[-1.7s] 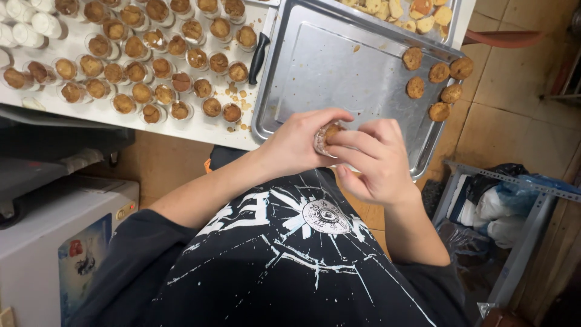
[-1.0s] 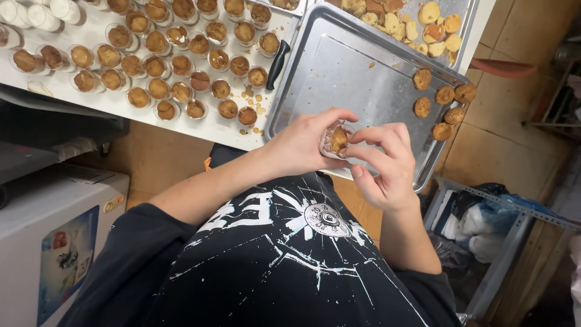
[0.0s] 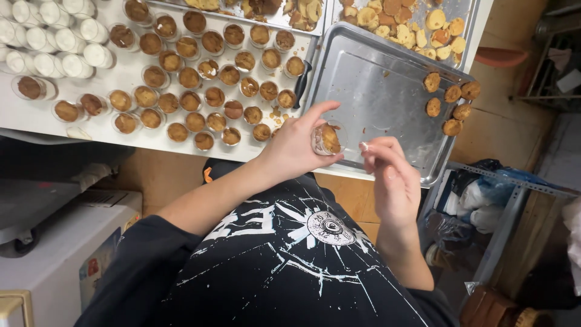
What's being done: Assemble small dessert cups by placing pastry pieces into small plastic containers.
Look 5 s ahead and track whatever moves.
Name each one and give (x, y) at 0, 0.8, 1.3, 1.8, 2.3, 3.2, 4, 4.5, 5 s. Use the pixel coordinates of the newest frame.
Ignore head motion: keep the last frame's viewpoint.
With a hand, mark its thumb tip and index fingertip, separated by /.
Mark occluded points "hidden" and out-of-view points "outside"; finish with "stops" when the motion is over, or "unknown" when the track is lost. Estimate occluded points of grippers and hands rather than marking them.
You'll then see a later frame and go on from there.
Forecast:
clear dessert cup with pastry topping: (326, 140) (299, 138) (254, 87) (110, 77) (235, 88) stops
clear plastic cup of white cream: (98, 56) (98, 56) (98, 56) (98, 56) (98, 56) (229, 49) (533, 135) (458, 140) (436, 142)
round brown pastry piece: (452, 127) (452, 127) (452, 127) (452, 127) (452, 127) (452, 127) (452, 127) (548, 142) (533, 146)
left hand: (339, 157)/(337, 105) (317, 158)/(314, 110) (277, 105)/(258, 66) (151, 85)/(113, 63) (124, 70)/(88, 43) (169, 67)/(130, 31) (384, 138)/(386, 111) (379, 140)/(380, 117) (383, 143)/(386, 117)
right hand: (393, 172)/(366, 151) outside (441, 309)/(450, 292) (393, 169)/(400, 145) (383, 165)/(387, 143) (406, 164)/(406, 169) (438, 162)/(439, 173) (442, 129)/(455, 126) (448, 128)/(454, 127)

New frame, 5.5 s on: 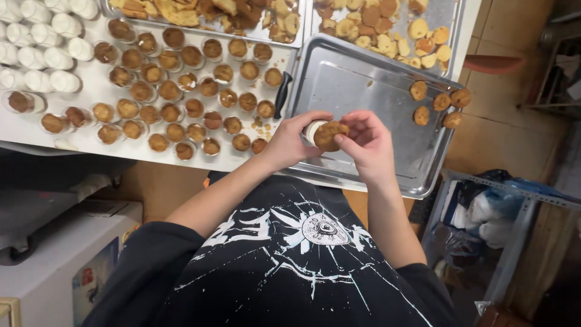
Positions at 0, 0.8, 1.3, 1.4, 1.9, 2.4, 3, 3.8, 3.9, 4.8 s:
clear plastic cup of white cream: (317, 134) (312, 135) (312, 133) (312, 134) (312, 134) (318, 142) (320, 143) (321, 148) (321, 148) (328, 152)
round brown pastry piece: (330, 135) (319, 135) (316, 132) (315, 133) (317, 133) (321, 144) (321, 143) (323, 150) (324, 150) (330, 152)
left hand: (323, 150)/(328, 115) (323, 151)/(321, 112) (322, 151)/(321, 110) (322, 150)/(321, 111) (323, 151)/(322, 110) (325, 160)/(330, 111) (327, 166)/(332, 110) (327, 169)/(337, 112) (327, 170)/(337, 113) (332, 176)/(342, 116)
right hand: (338, 138)/(347, 119) (318, 133)/(324, 118) (330, 135)/(334, 129) (326, 133)/(330, 128) (329, 135)/(333, 121) (332, 142)/(334, 135) (337, 151)/(339, 140) (327, 154)/(332, 147) (328, 153)/(332, 145) (336, 163)/(329, 151)

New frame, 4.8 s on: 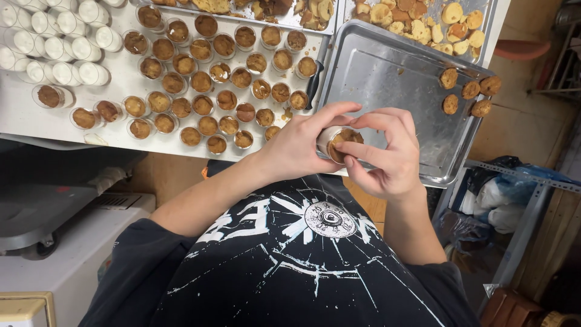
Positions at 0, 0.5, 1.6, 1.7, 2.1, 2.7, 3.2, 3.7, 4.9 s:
clear plastic cup of white cream: (340, 144) (339, 143) (336, 139) (336, 139) (334, 141) (333, 142) (334, 144) (338, 141) (342, 122)
round brown pastry piece: (344, 145) (344, 144) (341, 138) (341, 138) (340, 140) (340, 142) (341, 145) (345, 141) (348, 115)
left hand: (343, 169)/(356, 105) (346, 166)/(355, 105) (344, 166)/(348, 100) (345, 167)/(350, 102) (342, 168)/(348, 103) (343, 169)/(347, 102) (345, 173)/(351, 104) (345, 172)/(353, 103) (350, 154)/(359, 106)
right hand: (348, 156)/(341, 143) (351, 157)/(352, 139) (348, 166)/(353, 145) (344, 165)/(351, 147) (335, 171)/(340, 148) (344, 171)/(356, 142) (338, 173)/(353, 136) (340, 181)/(349, 146) (379, 181)/(390, 135)

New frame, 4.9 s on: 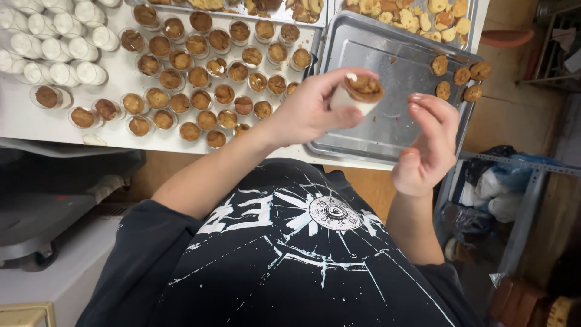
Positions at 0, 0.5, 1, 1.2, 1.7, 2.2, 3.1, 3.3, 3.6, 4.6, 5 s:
clear plastic cup of white cream: (357, 95) (363, 94) (374, 105) (378, 104) (388, 102) (378, 113) (320, 71) (289, 90) (260, 116) (273, 118) (272, 120)
round brown pastry piece: (363, 87) (373, 79) (383, 92) (389, 92) (399, 90) (388, 113) (320, 66) (287, 90) (261, 115) (274, 117) (272, 120)
left hand: (367, 125)/(372, 80) (330, 79)/(395, 75) (353, 100)/(400, 91) (362, 98)/(404, 89) (373, 99)/(408, 83) (391, 149)/(400, 87) (342, 83)/(318, 53) (316, 99)/(301, 75) (284, 115)/(256, 89) (288, 126)/(276, 88) (287, 126)/(276, 88)
right hand: (397, 151)/(405, 108) (402, 138)/(408, 88) (406, 140)/(403, 94) (414, 139)/(405, 92) (421, 141)/(405, 93) (413, 151)/(402, 101) (415, 122)/(411, 94) (410, 115)/(405, 88) (384, 107)/(378, 88) (281, 116)/(276, 107) (277, 113)/(273, 104)

